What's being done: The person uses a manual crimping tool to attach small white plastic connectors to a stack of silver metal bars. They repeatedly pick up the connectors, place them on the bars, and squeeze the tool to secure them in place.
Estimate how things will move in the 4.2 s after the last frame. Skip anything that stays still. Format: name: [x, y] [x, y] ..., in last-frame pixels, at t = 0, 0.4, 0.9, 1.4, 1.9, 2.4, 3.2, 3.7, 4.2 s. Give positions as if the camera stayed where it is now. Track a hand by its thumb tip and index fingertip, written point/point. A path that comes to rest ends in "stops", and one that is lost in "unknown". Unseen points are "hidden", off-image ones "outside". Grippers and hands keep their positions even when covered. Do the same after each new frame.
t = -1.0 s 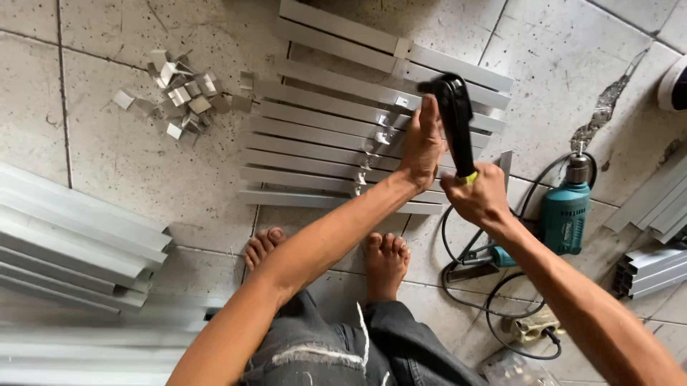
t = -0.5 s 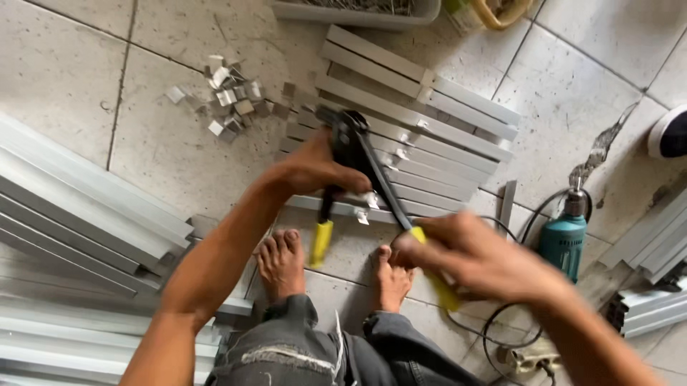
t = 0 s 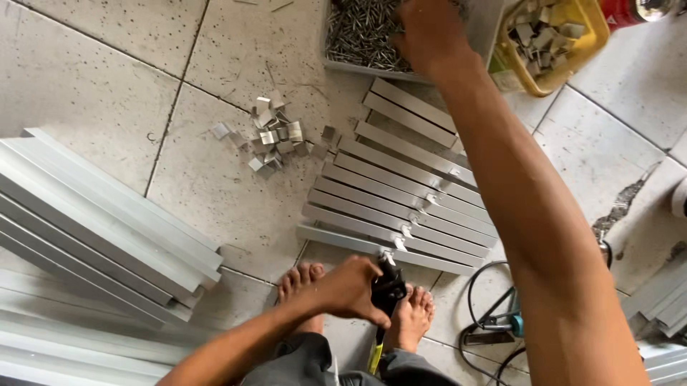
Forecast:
black hand riveter with yellow grips: [386, 295] [382, 300] [392, 296] [428, 316] [583, 284] [522, 214] [512, 202] [507, 190] [504, 192]
silver metal bar with bracket: [449, 139] [449, 139] [449, 139] [449, 139] [449, 139] [454, 148] stops
small metal rivet: hidden hidden [489, 309] [463, 300] [569, 210] [497, 164] hidden hidden hidden
left hand: [390, 326]/[374, 301] [387, 324]/[388, 287] [406, 312]/[399, 290] [468, 346]/[433, 316] [473, 191]/[489, 183] [457, 154]/[459, 145] [480, 147]/[481, 151] [481, 145]/[484, 146] [469, 143]/[480, 137]
right hand: [392, 39]/[403, 27] [467, 69]/[475, 66] [495, 312]/[490, 302] [485, 337]/[487, 297] [528, 296]/[532, 275] [508, 223]/[514, 219] [503, 215]/[510, 206] [507, 206]/[512, 199] [496, 208]/[502, 196]

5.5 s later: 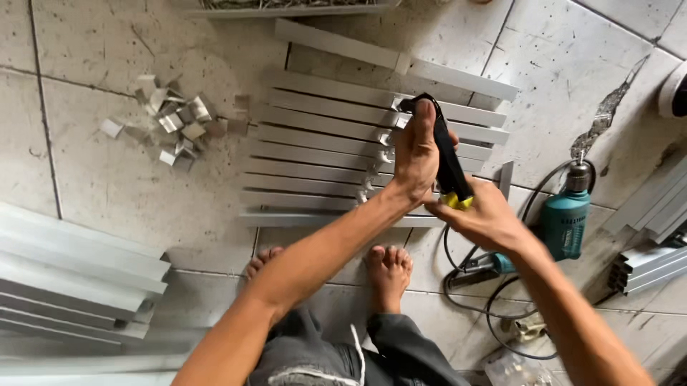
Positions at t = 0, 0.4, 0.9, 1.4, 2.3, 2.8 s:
black hand riveter with yellow grips: [445, 155] [452, 159] [446, 155] [449, 159] [332, 193] [316, 263]
left hand: [420, 101]/[452, 136] [425, 108]/[452, 141] [419, 100]/[447, 123] [418, 103]/[451, 112] [345, 239]/[324, 223] [328, 293]/[315, 279]
right hand: [428, 210]/[439, 196] [462, 220]/[467, 217] [442, 202]/[452, 205] [440, 211]/[452, 202] [396, 249]/[388, 281] outside

